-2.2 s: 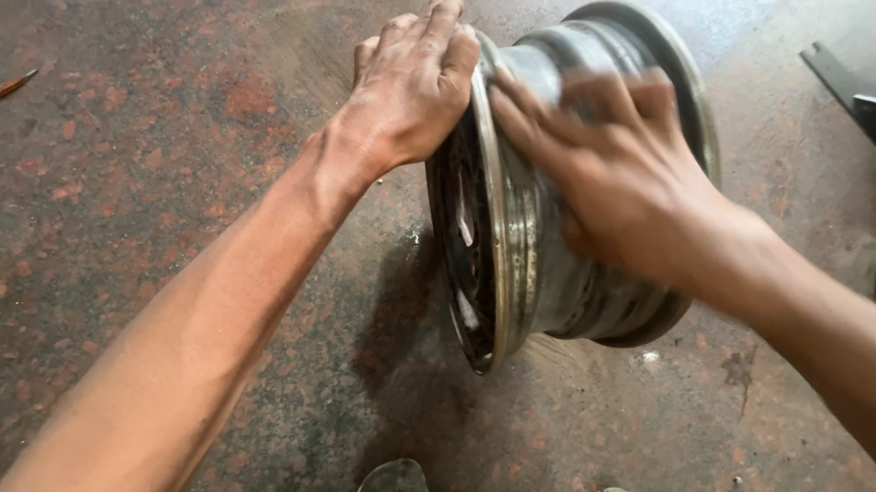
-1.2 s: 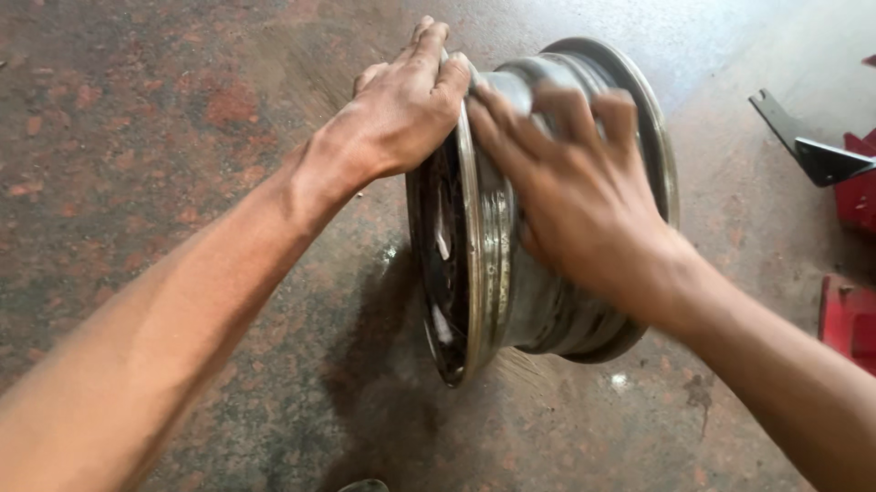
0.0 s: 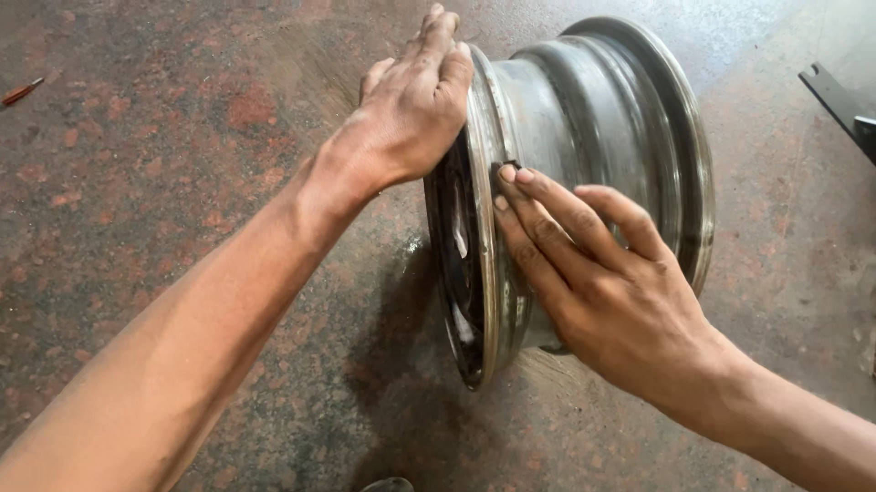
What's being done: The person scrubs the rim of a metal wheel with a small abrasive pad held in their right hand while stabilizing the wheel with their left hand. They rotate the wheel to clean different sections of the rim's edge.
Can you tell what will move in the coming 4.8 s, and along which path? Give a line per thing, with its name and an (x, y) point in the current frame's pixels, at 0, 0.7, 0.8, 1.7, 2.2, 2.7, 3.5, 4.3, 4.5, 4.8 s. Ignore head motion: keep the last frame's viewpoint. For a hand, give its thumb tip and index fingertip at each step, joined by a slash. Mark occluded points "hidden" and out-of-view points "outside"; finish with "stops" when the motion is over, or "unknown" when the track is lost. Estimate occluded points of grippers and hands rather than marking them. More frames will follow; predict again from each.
small dark abrasive pad: (506, 169) (506, 149) (509, 152) (516, 131) (511, 134) (506, 136) (517, 150) (514, 147) (527, 162) (527, 144)
left hand: (456, 47)/(439, 8) (461, 49)/outside (462, 54)/(441, 8) (479, 56)/(455, 7) (475, 72)/(453, 34) (462, 53)/(471, 24) (466, 28)/outside (472, 42)/(466, 8) (476, 46)/(463, 5) (478, 70)/(461, 22)
right hand: (538, 254)/(498, 203) (559, 246)/(498, 177) (562, 191)/(506, 113) (577, 203)/(511, 151) (589, 226)/(513, 165) (572, 230)/(508, 167) (539, 264)/(510, 186) (563, 225)/(506, 168) (553, 236)/(521, 189) (573, 227)/(520, 171)

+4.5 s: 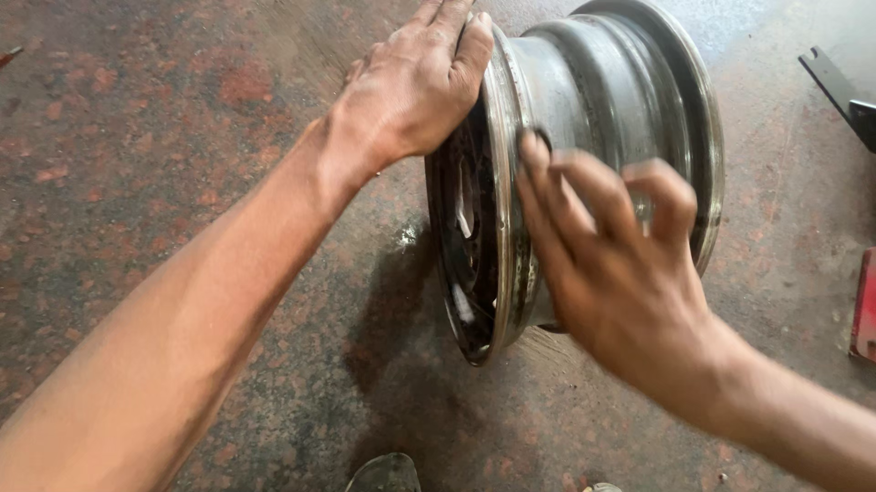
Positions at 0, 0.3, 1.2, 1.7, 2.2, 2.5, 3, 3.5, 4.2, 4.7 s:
metal wheel rim: (572, 174) (577, 180) (572, 176) (574, 177) (571, 180) (581, 185) (586, 185) (588, 183) (579, 174) (579, 186)
small dark abrasive pad: (537, 139) (537, 122) (534, 124) (545, 130) (536, 151) (538, 111) (542, 107) (542, 111) (537, 137) (524, 84)
left hand: (485, 20)/outside (486, 44)/outside (483, 23)/(477, 21) (492, 26)/(483, 8) (500, 30)/outside (498, 56)/(477, 6) (497, 66)/(486, 4) (499, 65)/(479, 12) (492, 15)/outside (482, 40)/(465, 7)
right hand: (562, 217)/(531, 167) (581, 208)/(530, 149) (536, 93)/(542, 62) (537, 87)/(551, 83) (542, 158)/(553, 168) (543, 116)/(562, 125) (549, 120)/(575, 144) (548, 122)/(572, 140) (540, 140)/(565, 171) (529, 95)/(551, 77)

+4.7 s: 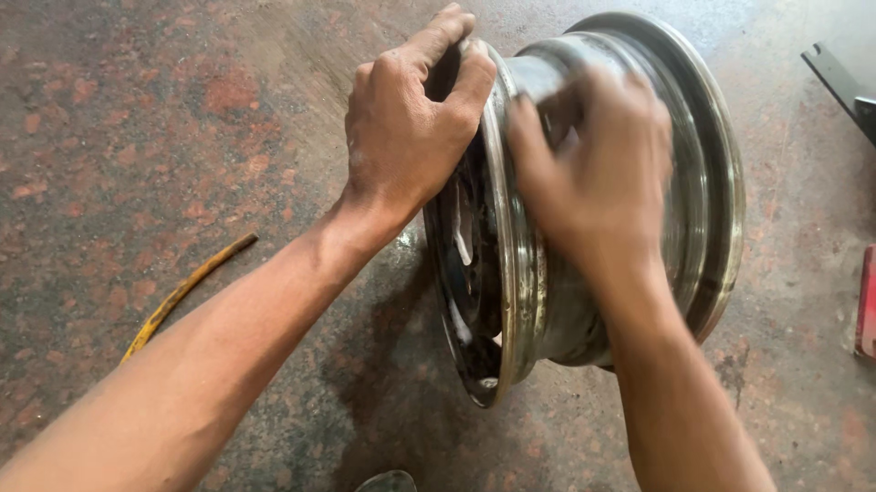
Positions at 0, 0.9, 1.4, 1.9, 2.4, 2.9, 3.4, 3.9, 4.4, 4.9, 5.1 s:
small dark abrasive pad: (521, 101) (541, 196) (522, 99) (528, 190) (523, 103) (537, 167) (527, 129) (529, 146) (534, 207) (528, 141) (533, 171)
left hand: (477, 58)/(459, 20) (483, 67)/(475, 42) (483, 66)/(484, 53) (475, 60)/(476, 50) (481, 73)/(487, 56) (478, 62)/(488, 46) (476, 69)/(490, 59) (474, 51)/(480, 75) (461, 44)/(447, 102) (476, 37)/(434, 97) (474, 30)/(436, 92)
right hand: (527, 113)/(550, 93) (547, 208)/(565, 227) (530, 115)/(551, 132) (537, 195)/(557, 230) (531, 111)/(555, 124) (540, 171)/(574, 208) (528, 133)/(555, 167) (527, 151)/(556, 174) (534, 190)/(561, 215) (542, 155)/(562, 182) (543, 178)/(570, 206)

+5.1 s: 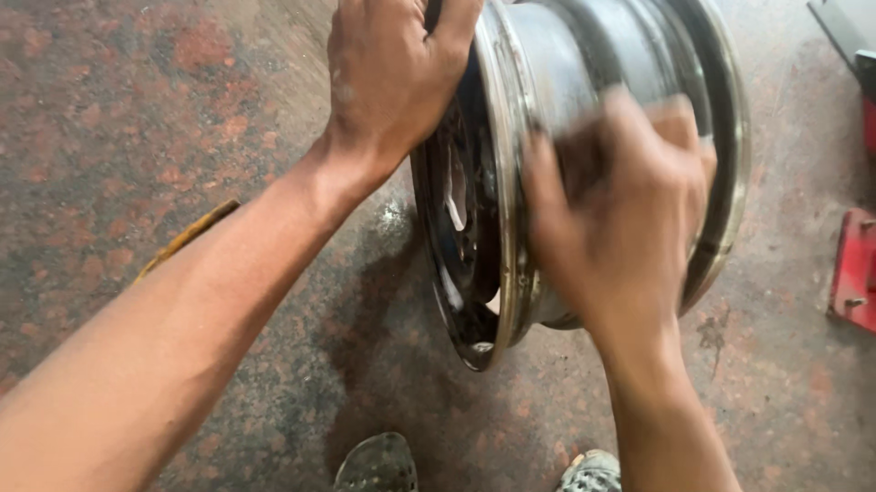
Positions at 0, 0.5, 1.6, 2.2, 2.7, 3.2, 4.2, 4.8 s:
metal wheel rim: (576, 157) (570, 166) (576, 173) (585, 187) (576, 196) (579, 199) (561, 197) (564, 185)
small dark abrasive pad: (535, 134) (530, 120) (535, 156) (602, 42) outside (600, 11) (565, 33) (524, 86)
left hand: outside/(433, 48) outside/(444, 2) outside/(472, 18) (571, 71)/(572, 56) (590, 25)/(576, 44) (619, 49)/(561, 55) outside outside
right hand: (544, 142)/(572, 172) (533, 128)/(565, 160) (541, 160)/(563, 194) outside outside outside/(617, 23) (583, 56)/(572, 28) (570, 118)/(519, 55)

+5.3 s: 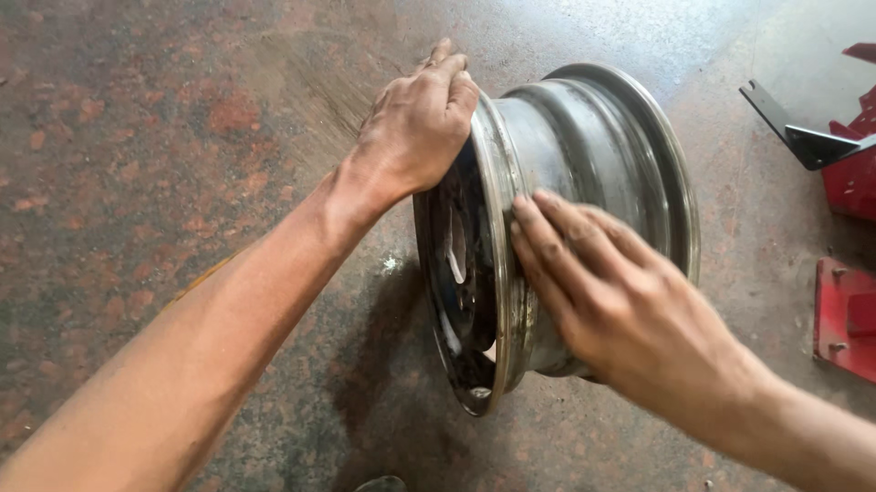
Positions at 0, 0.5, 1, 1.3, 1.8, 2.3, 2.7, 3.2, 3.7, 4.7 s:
metal wheel rim: (553, 232) (550, 234) (573, 232) (567, 234) (563, 235) stops
small dark abrasive pad: (521, 219) (484, 122) (522, 186) (517, 185) (493, 133) (509, 202) (501, 195) (482, 194) (466, 186) (469, 150)
left hand: (464, 76)/(453, 58) (463, 84)/(455, 65) (473, 93)/(455, 63) (470, 91)/(452, 64) (472, 99)/(450, 66) (464, 89)/(449, 64) (457, 88)/(454, 69) (453, 83)/(457, 77) (463, 88)/(462, 90) (454, 79)/(456, 81)
right hand: (574, 264)/(512, 228) (539, 179)/(492, 135) (576, 240)/(517, 209) (570, 239)/(520, 209) (555, 194)/(500, 151) (565, 240)/(512, 217) (565, 245)/(506, 213) (545, 259)/(492, 221) (533, 233)/(479, 207) (545, 217)/(489, 173)

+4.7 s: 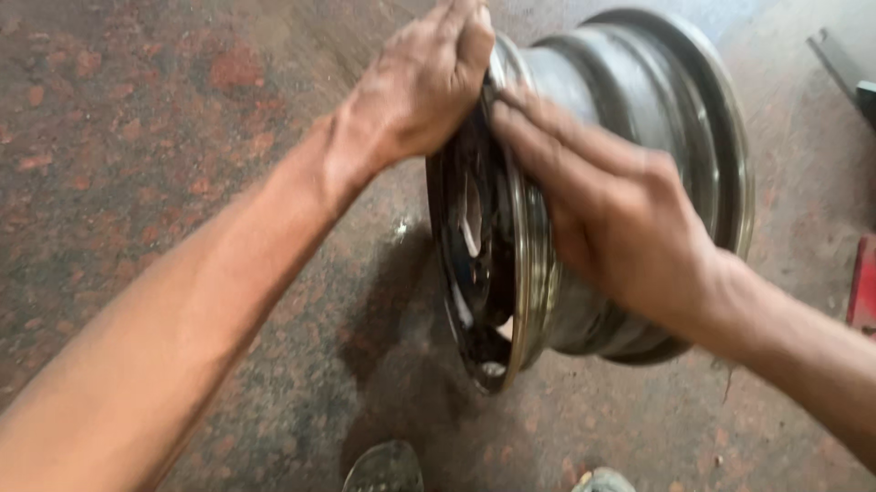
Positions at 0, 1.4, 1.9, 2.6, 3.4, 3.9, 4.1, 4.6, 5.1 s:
metal wheel rim: (586, 194) (589, 200) (581, 204) (585, 200) (581, 214) (583, 221) (582, 220) (585, 205) (582, 207)
small dark abrasive pad: (493, 98) (510, 142) (494, 112) (482, 91) (513, 174) (501, 141) (490, 103) (513, 193) (495, 88)
left hand: (477, 17)/(478, 23) (485, 10)/outside (463, 26)/(471, 36) (473, 17)/(470, 10) (469, 20)/(468, 40) (476, 26)/(464, 8) (472, 19)/(479, 32) (464, 34)/(469, 56) (470, 23)/(470, 35)
right hand: (576, 177)/(515, 125) (574, 198)/(519, 157) (576, 178)/(505, 137) (552, 160)/(495, 111) (568, 243)/(518, 181) (582, 211)/(512, 152) (570, 187)/(510, 118) (553, 244)/(513, 204) (559, 165)/(508, 108)

